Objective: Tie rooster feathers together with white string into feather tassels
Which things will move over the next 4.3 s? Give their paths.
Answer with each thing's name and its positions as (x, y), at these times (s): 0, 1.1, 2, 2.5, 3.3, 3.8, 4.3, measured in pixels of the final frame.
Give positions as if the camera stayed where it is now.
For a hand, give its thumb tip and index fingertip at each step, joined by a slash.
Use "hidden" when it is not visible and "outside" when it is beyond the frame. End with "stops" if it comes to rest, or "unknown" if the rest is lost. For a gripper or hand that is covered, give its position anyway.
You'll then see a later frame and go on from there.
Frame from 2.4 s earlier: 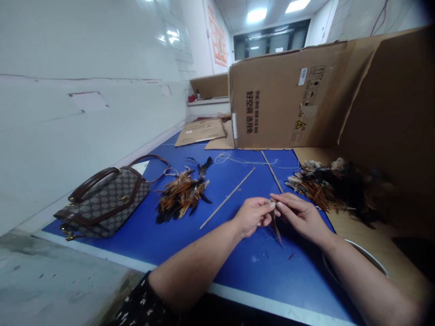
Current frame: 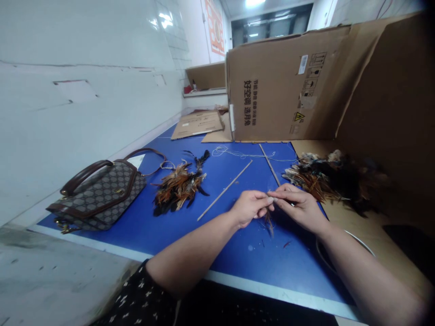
small brown feather bundle with white string: (268, 210) (271, 208) (271, 202) (267, 191) (271, 207) stops
left hand: (276, 199)/(273, 207) (275, 197)/(273, 202) (274, 197)/(270, 195) (262, 182)/(259, 181) (273, 194)/(271, 198) stops
right hand: (275, 200)/(267, 194) (278, 198)/(269, 190) (271, 201)/(270, 206) (275, 201)/(275, 205) (279, 194)/(274, 185) (275, 200)/(266, 193) (275, 200)/(265, 193)

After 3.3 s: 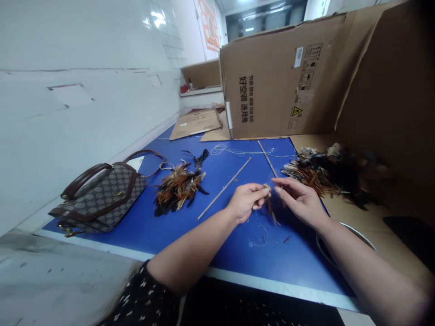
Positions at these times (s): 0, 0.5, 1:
right hand: (277, 190)/(272, 181) (273, 196)/(264, 189) (273, 196)/(263, 189)

